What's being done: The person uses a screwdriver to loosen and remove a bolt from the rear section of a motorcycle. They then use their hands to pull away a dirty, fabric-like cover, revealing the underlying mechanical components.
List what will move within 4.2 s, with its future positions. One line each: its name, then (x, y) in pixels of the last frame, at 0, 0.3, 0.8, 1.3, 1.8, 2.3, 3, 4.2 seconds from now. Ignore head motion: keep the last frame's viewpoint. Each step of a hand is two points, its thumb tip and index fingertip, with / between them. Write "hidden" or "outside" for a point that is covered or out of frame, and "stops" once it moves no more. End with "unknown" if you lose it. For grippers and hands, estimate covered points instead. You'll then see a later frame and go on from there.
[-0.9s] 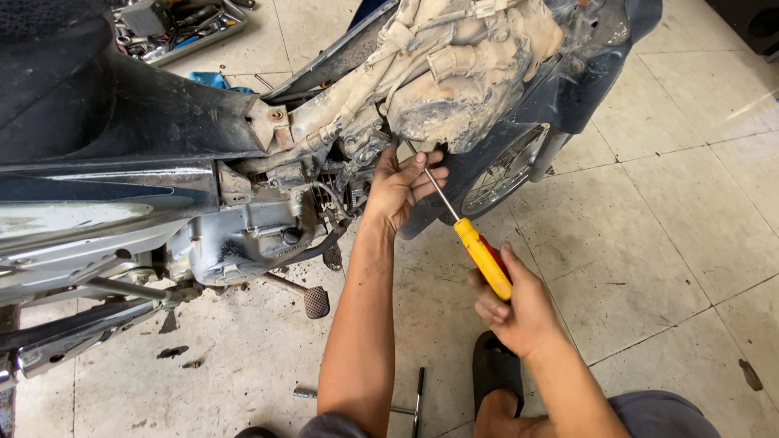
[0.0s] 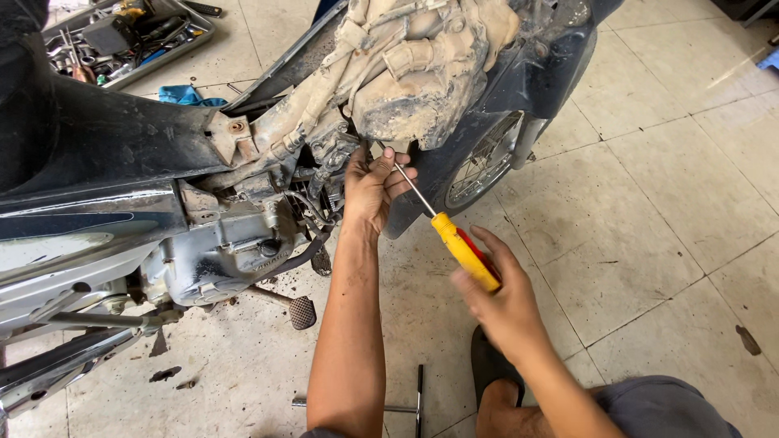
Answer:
yellow and red screwdriver: (444, 226) (449, 224) (443, 228) (435, 230) (432, 238) (417, 242) (429, 235) (417, 241)
left hand: (389, 154)/(368, 142) (390, 148)/(374, 144) (385, 145)/(384, 145) (383, 144)/(384, 148) (381, 144)/(377, 148) (370, 152)/(373, 151) (371, 150)/(380, 148) (376, 158)/(386, 144)
right hand: (454, 272)/(471, 229) (495, 240)/(479, 268) (483, 248)/(455, 254) (446, 263)/(457, 228) (447, 257)/(442, 231) (422, 276)/(424, 239) (446, 277)/(421, 240) (406, 276)/(429, 237)

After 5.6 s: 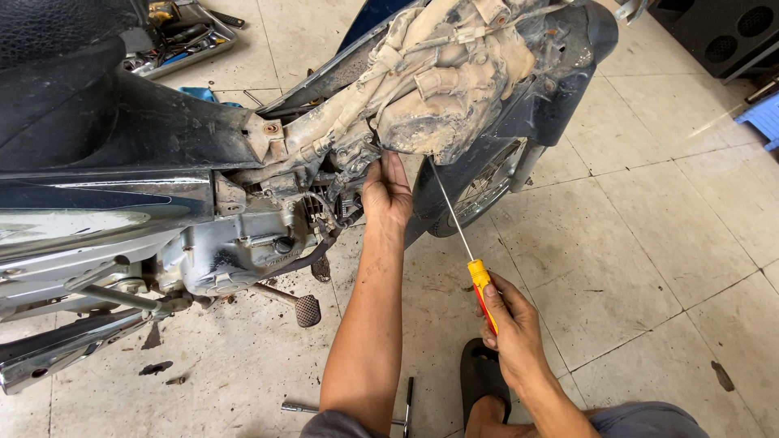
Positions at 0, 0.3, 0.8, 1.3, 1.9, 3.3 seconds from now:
yellow and red screwdriver: (477, 270) (473, 271) (469, 274) (463, 269) (457, 273) (424, 311)
left hand: (378, 161)/(381, 156) (377, 161)/(383, 156) (378, 159)/(381, 152) (379, 160)/(385, 151) (390, 155)/(391, 150) (439, 222)/(445, 241)
right hand: (487, 290)/(481, 275) (483, 291)/(477, 273) (480, 294)/(474, 277) (474, 287)/(467, 271) (465, 291)/(463, 274) outside

